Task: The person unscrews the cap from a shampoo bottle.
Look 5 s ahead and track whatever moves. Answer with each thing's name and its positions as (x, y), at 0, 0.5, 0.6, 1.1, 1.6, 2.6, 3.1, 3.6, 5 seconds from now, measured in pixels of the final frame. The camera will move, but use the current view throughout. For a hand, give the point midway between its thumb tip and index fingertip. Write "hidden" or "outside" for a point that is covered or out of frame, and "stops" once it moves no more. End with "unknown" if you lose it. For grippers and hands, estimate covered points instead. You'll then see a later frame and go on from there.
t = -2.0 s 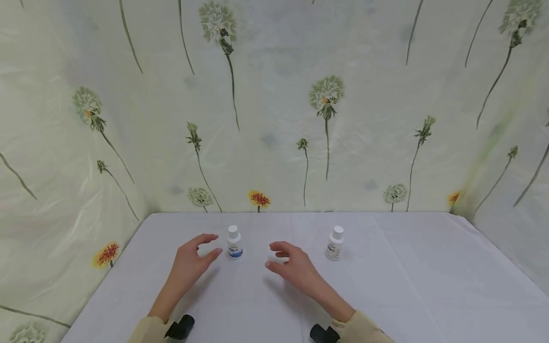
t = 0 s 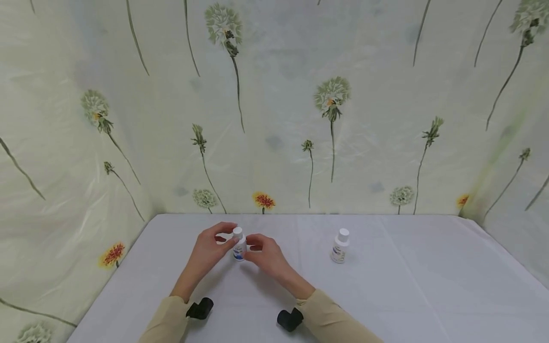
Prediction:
small white bottle with blue label: (239, 248) (240, 248) (240, 248) (240, 248) (242, 250) (256, 254) (268, 260) (279, 263) (299, 287)
white screw cap: (238, 232) (238, 232) (238, 232) (239, 232) (241, 232) (255, 236) (267, 242) (278, 245) (299, 266)
left hand: (250, 230) (251, 230) (251, 230) (252, 230) (254, 230) (268, 234) (280, 238) (291, 241) (311, 263)
right hand: (255, 243) (250, 241) (250, 242) (249, 244) (251, 244) (264, 249) (275, 253) (286, 256) (304, 278)

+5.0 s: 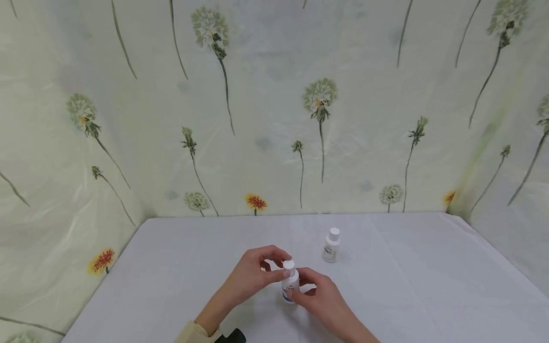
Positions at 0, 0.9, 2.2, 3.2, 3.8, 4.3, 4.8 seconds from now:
small white bottle with blue label: (290, 286) (294, 279) (297, 273) stops

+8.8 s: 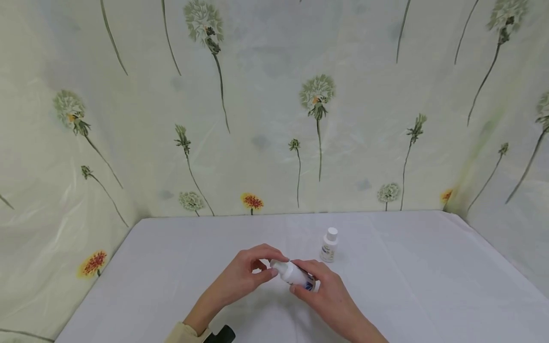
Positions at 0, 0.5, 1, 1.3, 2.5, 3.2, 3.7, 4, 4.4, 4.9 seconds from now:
small white bottle with blue label: (298, 276) (298, 277) (298, 277) (298, 276) (297, 274) (297, 271) (296, 271) (295, 271) (291, 267) (286, 260)
white screw cap: (276, 266) (276, 266) (276, 266) (275, 267) (271, 261) (269, 261) (265, 263) (262, 263) (258, 260) (253, 256)
left hand: (294, 263) (292, 264) (292, 264) (292, 264) (287, 257) (283, 259) (279, 262) (276, 262) (273, 260) (267, 254)
right hand: (299, 271) (299, 272) (299, 272) (300, 273) (302, 269) (303, 265) (302, 266) (300, 266) (297, 262) (293, 255)

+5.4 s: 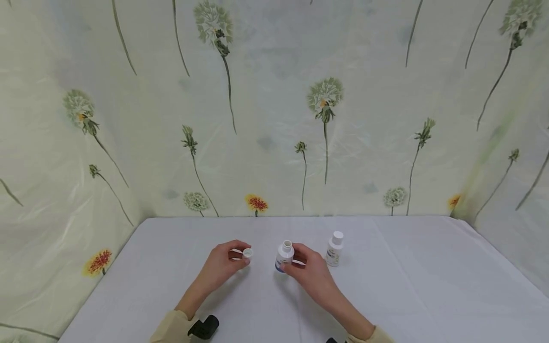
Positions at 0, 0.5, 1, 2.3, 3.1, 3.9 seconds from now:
small white bottle with blue label: (284, 257) (276, 254) (267, 249) (261, 246) (255, 245) (255, 244)
white screw cap: (248, 253) (241, 250) (235, 251) (232, 250) stops
left hand: (262, 251) (255, 247) (248, 250) (245, 249) (243, 249) (236, 252)
right hand: (292, 251) (285, 248) (276, 244) (270, 241) (266, 241) (275, 246)

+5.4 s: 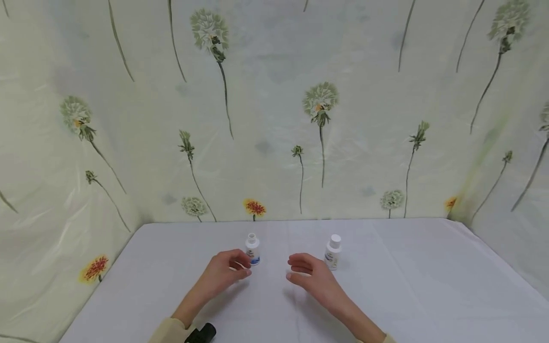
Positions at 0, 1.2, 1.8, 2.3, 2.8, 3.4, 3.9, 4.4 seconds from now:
left hand: (262, 263) (290, 263) (300, 260) (308, 258) (315, 255) (322, 249) (327, 243) (334, 239)
right hand: (298, 261) (325, 269) (338, 271) (346, 270) (354, 265) (356, 259) (352, 256) (347, 252)

